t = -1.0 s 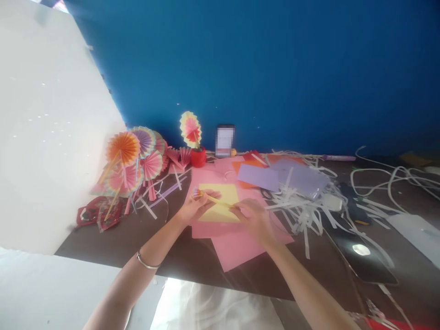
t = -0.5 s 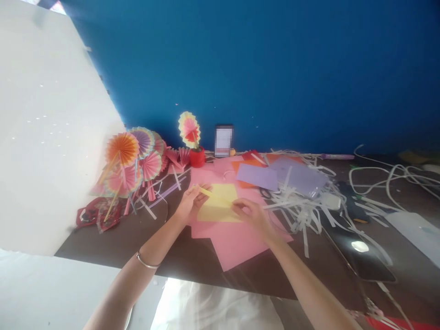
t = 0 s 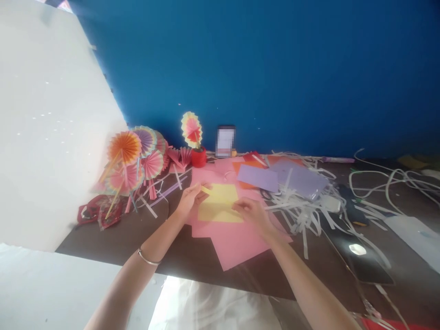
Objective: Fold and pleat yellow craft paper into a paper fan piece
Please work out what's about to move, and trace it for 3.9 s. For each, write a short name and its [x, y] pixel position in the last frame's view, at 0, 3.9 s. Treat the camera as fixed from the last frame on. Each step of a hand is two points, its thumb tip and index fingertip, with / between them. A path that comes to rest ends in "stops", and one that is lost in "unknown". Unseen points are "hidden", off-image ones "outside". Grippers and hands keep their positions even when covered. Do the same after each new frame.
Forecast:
pleated yellow paper piece: [219, 198] [207, 173]
left hand: [199, 183]/[204, 181] [215, 206]/[217, 203]

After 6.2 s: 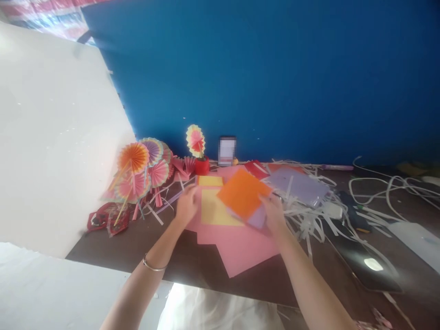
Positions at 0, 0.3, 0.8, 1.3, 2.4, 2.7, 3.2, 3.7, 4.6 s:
orange square paper sheet: [243, 193] [252, 192] [269, 190] stops
lilac square paper sheet: [253, 213] [259, 208] [269, 201] hidden hidden hidden hidden hidden hidden
narrow lilac paper strip: [173, 198] [175, 196] [185, 183] [222, 208] [224, 203] stops
left hand: [197, 196]/[201, 188] [181, 193]/[176, 194] [184, 185]/[185, 186] [218, 209]/[218, 211] [210, 207]/[212, 207] [207, 203]/[212, 205] [208, 203]/[214, 204] [210, 200]/[209, 194] [217, 208]/[215, 208]

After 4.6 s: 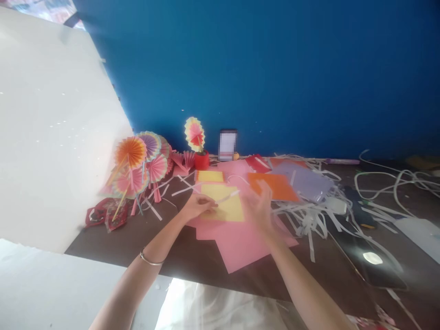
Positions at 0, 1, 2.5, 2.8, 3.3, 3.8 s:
narrow lilac paper strip: [225, 198] [218, 195] [228, 187] [226, 185] [222, 184] [222, 185]
white tape backing strip: hidden hidden [241, 185] [245, 183] [265, 183] [263, 191]
left hand: [216, 203]/[215, 204] [219, 206]/[223, 208] [219, 191]/[216, 193] [212, 190]/[210, 190] [206, 187]/[206, 185] [208, 186]/[207, 186]

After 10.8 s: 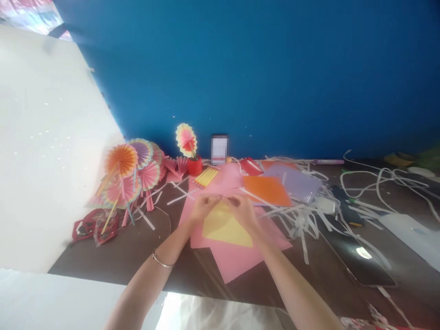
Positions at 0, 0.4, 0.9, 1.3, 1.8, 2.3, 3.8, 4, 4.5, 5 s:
yellow square paper sheet: [226, 224] [223, 221] [222, 220] [223, 220] [222, 219] [220, 215] [220, 214] [219, 213] [220, 221] [222, 221]
left hand: [220, 198]/[223, 197] [214, 193]/[216, 195] [215, 194]/[217, 195] [216, 195]/[219, 196] [214, 193]/[217, 195] [210, 190]/[211, 191] [207, 188]/[209, 188] [205, 186]/[208, 187] [213, 193]/[216, 191] [210, 191]/[213, 188]
right hand: [224, 198]/[223, 201] [227, 197]/[227, 196] [230, 196]/[228, 194] [231, 197]/[229, 200] [229, 196]/[230, 195] [233, 194]/[232, 194] [238, 189]/[239, 190] [240, 189]/[241, 188] [226, 198]/[226, 195] [230, 199]/[229, 200]

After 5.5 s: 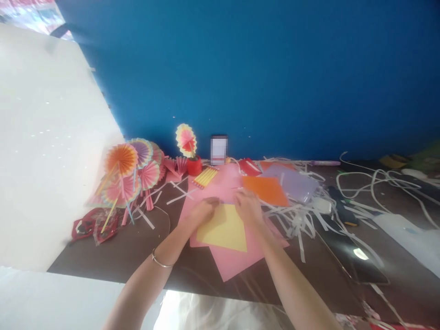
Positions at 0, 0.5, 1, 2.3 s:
yellow square paper sheet: [222, 225] [222, 221] [223, 219] [217, 214]
narrow lilac paper strip: [223, 203] [220, 197] [221, 196] [213, 194]
left hand: [212, 207]/[223, 203] [216, 208]/[220, 198] [215, 208]/[217, 197] [192, 188]/[194, 188]
right hand: [235, 197]/[229, 196] [225, 204]/[220, 198] [231, 200]/[228, 195] [222, 206]/[219, 200]

